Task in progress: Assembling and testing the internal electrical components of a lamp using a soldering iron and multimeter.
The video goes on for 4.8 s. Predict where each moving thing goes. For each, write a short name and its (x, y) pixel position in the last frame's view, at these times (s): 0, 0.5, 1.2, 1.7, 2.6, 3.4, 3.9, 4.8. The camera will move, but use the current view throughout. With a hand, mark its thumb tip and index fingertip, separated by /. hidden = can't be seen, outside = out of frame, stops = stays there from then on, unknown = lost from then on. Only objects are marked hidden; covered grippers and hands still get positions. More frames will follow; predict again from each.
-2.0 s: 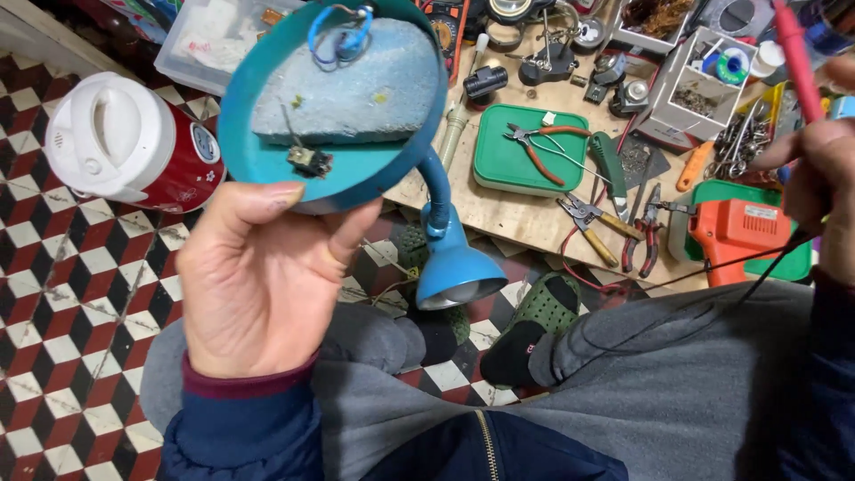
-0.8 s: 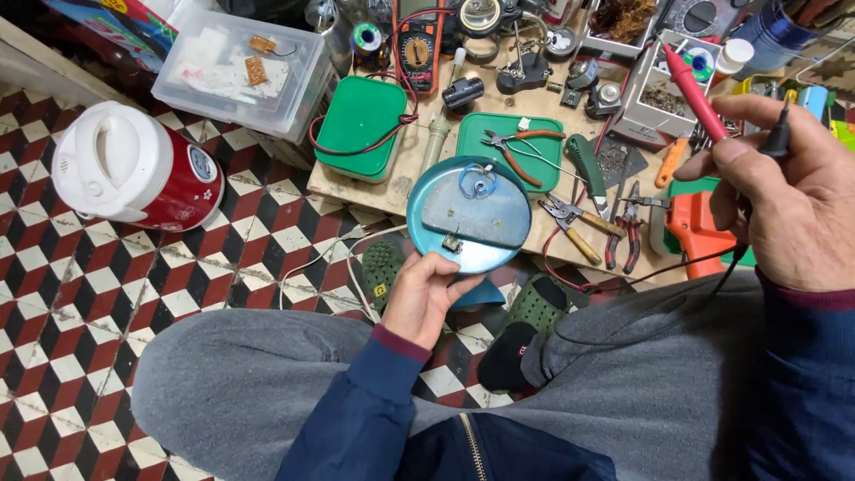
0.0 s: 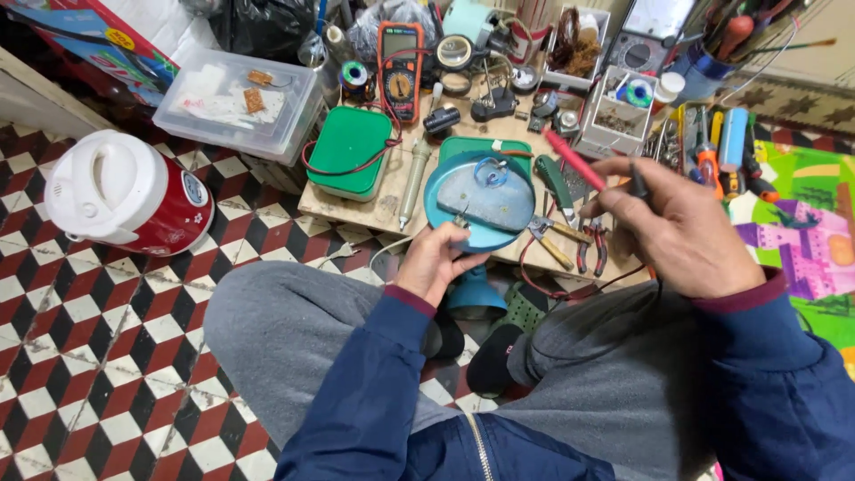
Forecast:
blue desk lamp: (480, 210) (467, 221) (480, 222) (483, 223) (493, 228) stops
red multimeter probe: (577, 163) (517, 171) (505, 189) (482, 189) (519, 166) (504, 229) (457, 238) (434, 307)
black multimeter probe: (639, 184) (575, 177) (569, 188) (545, 183) (590, 168) (567, 240) (532, 281) (761, 265)
left hand: (458, 234)/(467, 225) (415, 227)/(440, 223) (440, 236)/(439, 216) (438, 240)/(420, 217) (460, 227)/(450, 209) (445, 252)/(441, 206) (465, 260)/(472, 237) (452, 308)/(453, 283)
right hand: (609, 197)/(593, 170) (557, 198)/(538, 184) (551, 207)/(532, 198) (529, 205)/(514, 190) (566, 186)/(549, 170) (545, 256)/(527, 236) (504, 293)/(480, 269) (766, 250)/(780, 202)

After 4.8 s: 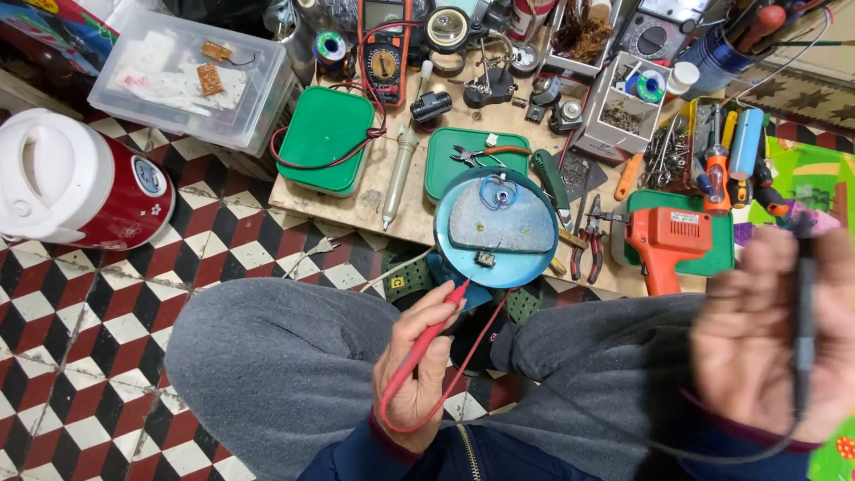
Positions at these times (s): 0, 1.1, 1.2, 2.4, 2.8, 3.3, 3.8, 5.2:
red multimeter probe: (427, 337) (433, 314) (425, 309) (425, 293) stops
black multimeter probe: (804, 301) (560, 337) (564, 336) (557, 309) stops
left hand: (448, 339)/(449, 307) (452, 309)/(453, 295) (445, 306)/(440, 284) (458, 285)/(459, 266) stops
right hand: (813, 286)/(833, 229) (524, 326)/(524, 294) (531, 325)/(530, 295) (527, 302)/(531, 284) stops

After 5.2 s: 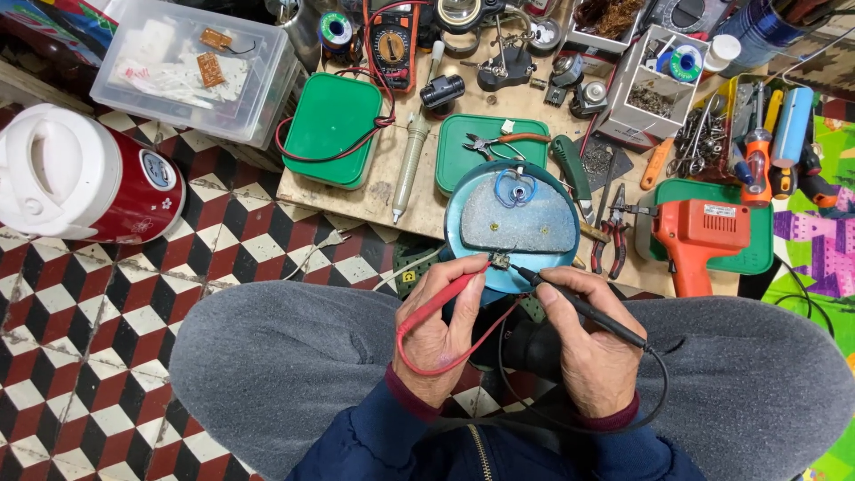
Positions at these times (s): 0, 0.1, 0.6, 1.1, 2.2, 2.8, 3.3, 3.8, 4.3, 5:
red multimeter probe: (440, 299) (442, 298) (443, 297) (438, 292) (439, 312) (426, 298) (435, 282) (430, 280) (426, 309) (456, 298)
left hand: (481, 285)/(481, 263) (482, 285)/(482, 262) (479, 289)/(482, 272) (469, 286)/(472, 267) (479, 295)/(483, 278) (458, 275)/(471, 285) (485, 271)/(491, 264) (471, 281)/(462, 259) (457, 321)/(452, 287) (474, 299)/(474, 282)
right hand: (545, 297)/(548, 278) (546, 297)/(547, 278) (536, 301)/(536, 287) (536, 297)/(532, 285) (551, 298)/(552, 281) stops

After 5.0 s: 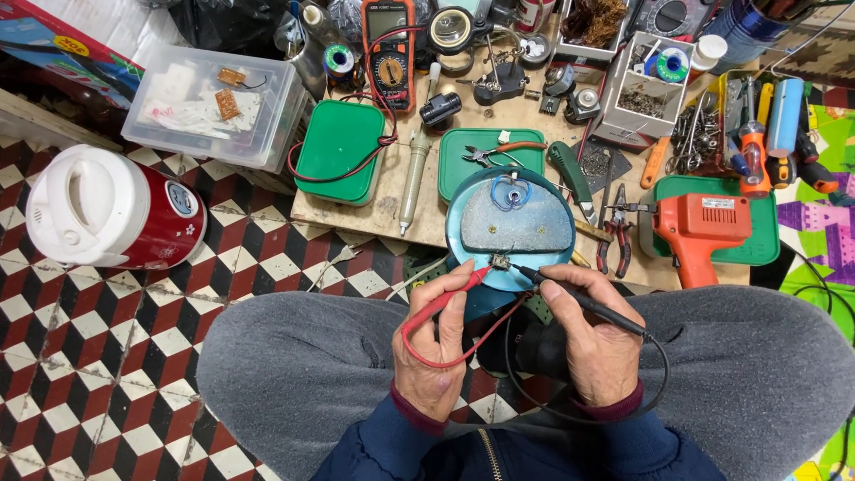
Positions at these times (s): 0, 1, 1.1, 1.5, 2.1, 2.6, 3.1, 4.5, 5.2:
red multimeter probe: (448, 297) (448, 297) (448, 298) (443, 297) (448, 291) (453, 285) (473, 366) (551, 304) (550, 285)
black multimeter probe: (581, 299) (578, 298) (578, 298) (578, 302) (579, 295) (585, 290) (632, 306) (534, 344) (537, 344)
left hand: (465, 297)/(464, 280) (470, 297)/(473, 276) (470, 296)/(473, 277) (462, 296)/(469, 276) (468, 292)/(476, 278) (472, 284)/(477, 269) (507, 340)/(509, 314) (477, 246)/(479, 240) (485, 245)/(462, 231)
right hand: (549, 295)/(549, 275) (545, 293)/(546, 273) (544, 293)/(545, 273) (542, 295)/(542, 277) (544, 289)/(541, 278) (549, 284)/(548, 268) (600, 286)/(583, 269) (576, 245)/(568, 254) (544, 248)/(546, 249)

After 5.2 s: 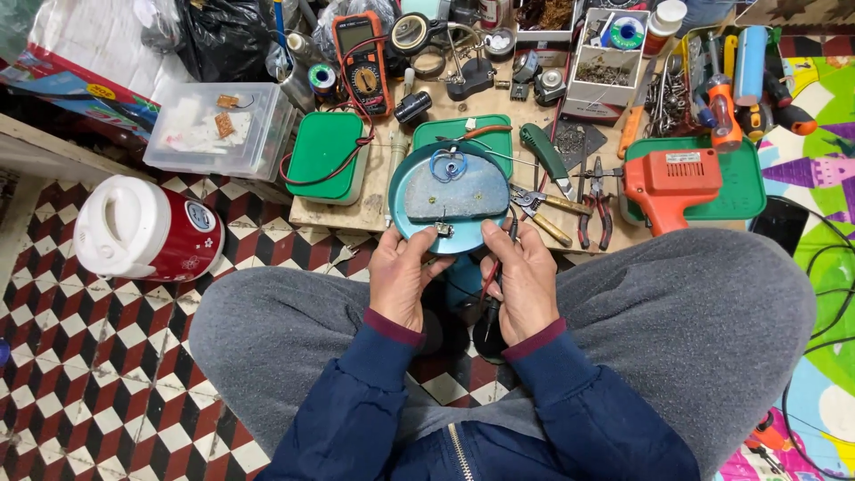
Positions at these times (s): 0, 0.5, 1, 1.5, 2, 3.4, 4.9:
red multimeter probe: (500, 261) (500, 263) (500, 261) (499, 273) (510, 233) (479, 278) (485, 277)
black multimeter probe: (490, 318) (492, 314) (492, 314) (493, 315) (481, 313) (467, 317) (478, 319)
left hand: (435, 227)/(421, 218) (434, 226)/(422, 216) (434, 228)/(418, 216) (422, 236)/(427, 221) (415, 255)/(424, 231) (404, 245)/(423, 236) (416, 243)/(432, 232)
right hand: (487, 224)/(496, 227) (486, 223)/(496, 225) (488, 224)/(495, 225) (497, 227)/(502, 232) (494, 233)/(491, 229) (480, 228)/(481, 236) (486, 227)/(486, 230)

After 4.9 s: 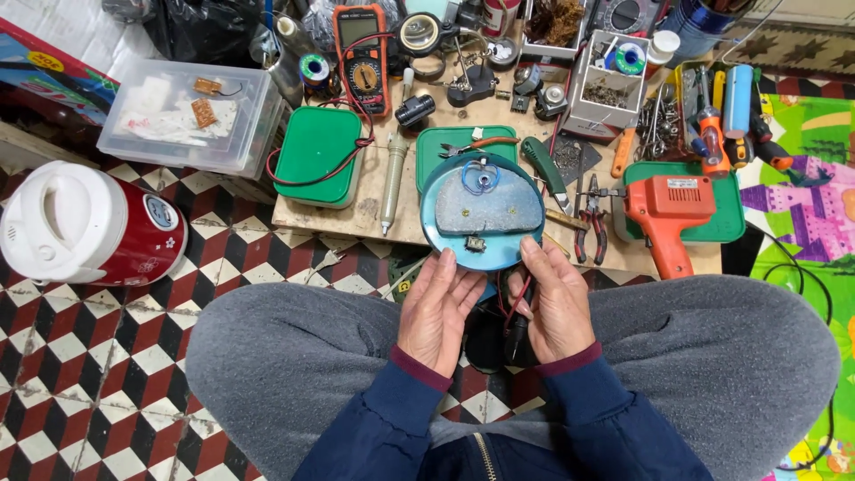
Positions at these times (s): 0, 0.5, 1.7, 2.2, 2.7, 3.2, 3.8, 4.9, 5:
blue desk lamp: (482, 218) (480, 218) (467, 212) (465, 211) (499, 213) (496, 210) (491, 210) (492, 227) (495, 229)
red multimeter probe: (521, 290) (521, 290) (592, 191) (553, 179) (577, 226) (577, 226) hidden hidden hidden
black multimeter probe: (516, 334) (514, 332) (625, 210) (599, 216) (583, 219) (583, 219) hidden hidden hidden
left hand: (451, 253)/(459, 241) (455, 253)/(444, 235) (436, 244)/(451, 218) (437, 238)/(448, 227) (478, 230)/(466, 229) (488, 229)/(477, 243) (457, 186)/(467, 167) (452, 193)/(462, 186) (462, 193)/(461, 189)
right hand: (526, 239)/(521, 242) (524, 240)/(520, 243) (614, 236)/(594, 204) (579, 181)/(558, 162) (589, 176)/(576, 146) (562, 161)/(547, 147) (510, 168)/(502, 176) (503, 178)/(493, 186) (502, 183)/(494, 190)

